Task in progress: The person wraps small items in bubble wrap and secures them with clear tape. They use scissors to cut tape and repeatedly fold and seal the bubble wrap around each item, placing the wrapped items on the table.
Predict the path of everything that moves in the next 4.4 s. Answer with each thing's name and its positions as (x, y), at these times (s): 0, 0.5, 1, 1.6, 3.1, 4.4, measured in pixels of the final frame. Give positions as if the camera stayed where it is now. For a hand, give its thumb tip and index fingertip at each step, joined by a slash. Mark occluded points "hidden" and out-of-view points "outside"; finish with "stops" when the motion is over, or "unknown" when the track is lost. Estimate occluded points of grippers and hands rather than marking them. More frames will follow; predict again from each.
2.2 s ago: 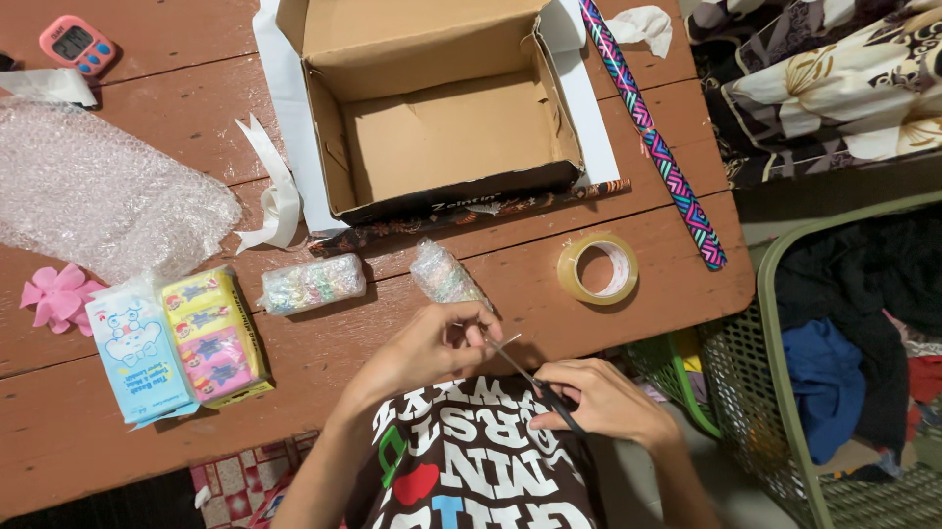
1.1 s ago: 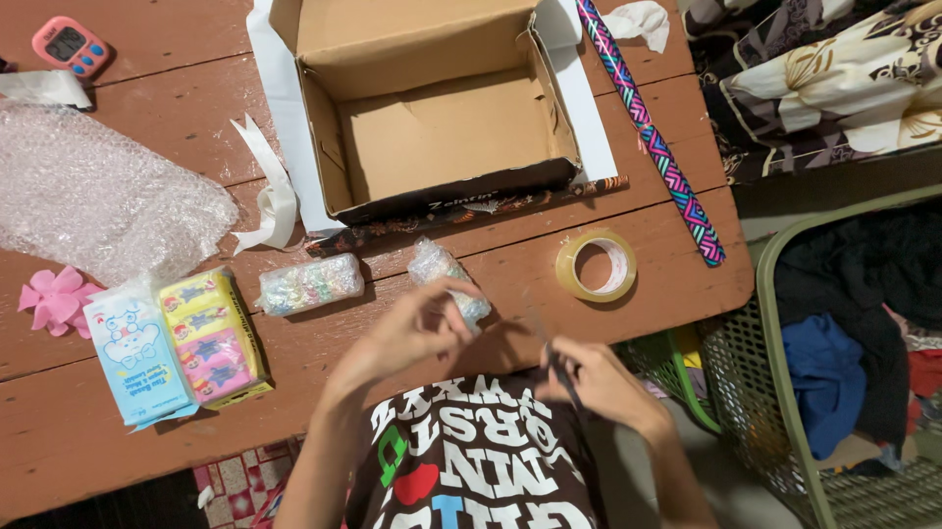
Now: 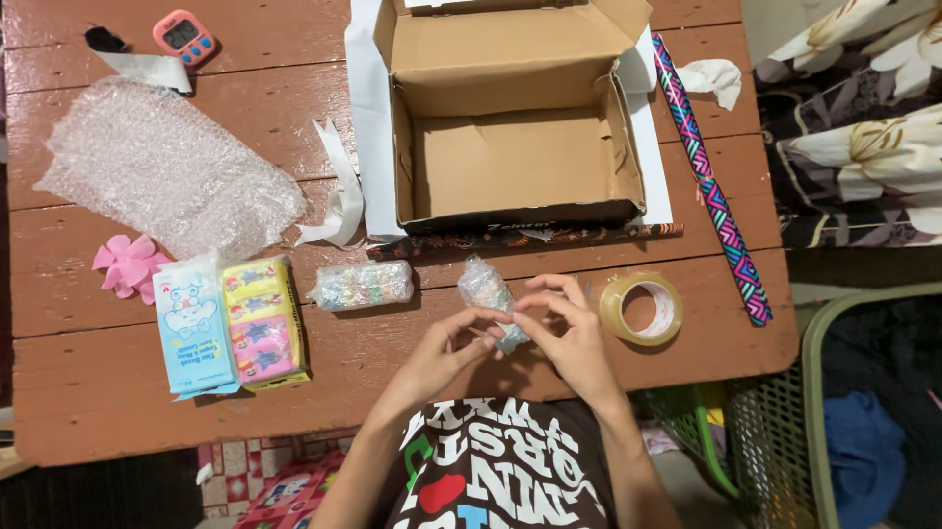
small bubble-wrapped bundle: (490, 300) (473, 292) (492, 307) (482, 320) (504, 321) (498, 321)
left hand: (494, 344)/(509, 321) (446, 318)/(441, 294) (470, 309)/(453, 280) (478, 311)/(474, 292) (503, 352)/(497, 321) (489, 348)/(496, 323)
right hand: (518, 319)/(517, 308) (460, 323)/(513, 249) (482, 335)/(538, 284) (497, 326)/(544, 273) (520, 324)/(531, 317) (513, 327)/(513, 323)

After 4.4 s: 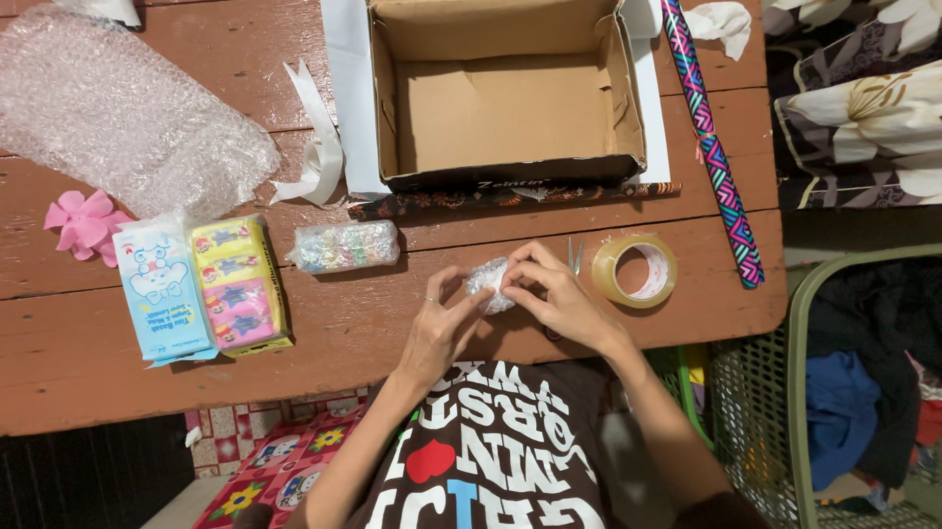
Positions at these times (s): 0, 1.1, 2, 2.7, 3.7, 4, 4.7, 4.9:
small bubble-wrapped bundle: (493, 287) (494, 287) (480, 267) (364, 315) (348, 300) stops
left hand: (482, 314)/(491, 288) (485, 314)/(493, 291) (480, 295)/(442, 247) (306, 317)/(276, 305) (503, 327)/(477, 279) (516, 329)/(489, 281) (500, 340)/(467, 301) (496, 338)/(466, 296)
right hand: (508, 293)/(508, 289) (503, 292)/(501, 255) (480, 306)/(503, 245) (393, 332)/(373, 288) (537, 329)/(540, 324) (624, 299)/(625, 293) (627, 283)/(632, 277) (627, 280)/(635, 276)

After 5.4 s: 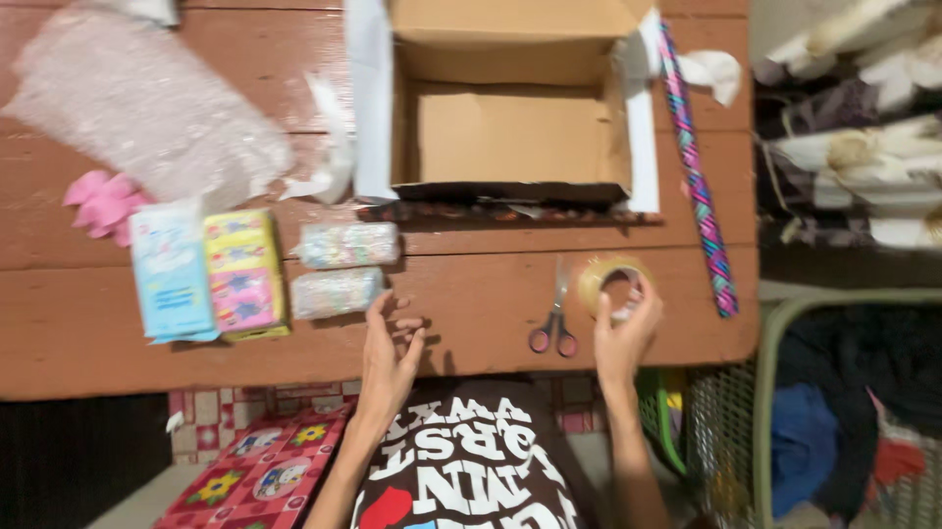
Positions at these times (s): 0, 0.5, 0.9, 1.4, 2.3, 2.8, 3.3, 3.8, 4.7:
bubble wrap sheet: (150, 109) (150, 109) (150, 109) (150, 109) (209, 187) (437, 288) (482, 321) (470, 313) (462, 303)
left hand: (419, 329)/(393, 288) (267, 286)/(218, 268) (290, 305)/(225, 275) (287, 305)/(224, 278) (246, 276)/(186, 221) (412, 312)/(430, 286) (384, 340)/(381, 298) (279, 273)/(275, 257) (289, 268)/(283, 256)
right hand: (604, 295)/(641, 274) (372, 294)/(368, 266) (279, 201)/(273, 164) (273, 165)/(275, 155) (309, 194)/(311, 203) (500, 268)/(488, 236) (526, 305)/(528, 296) (471, 258)/(474, 220) (384, 280)/(386, 238)

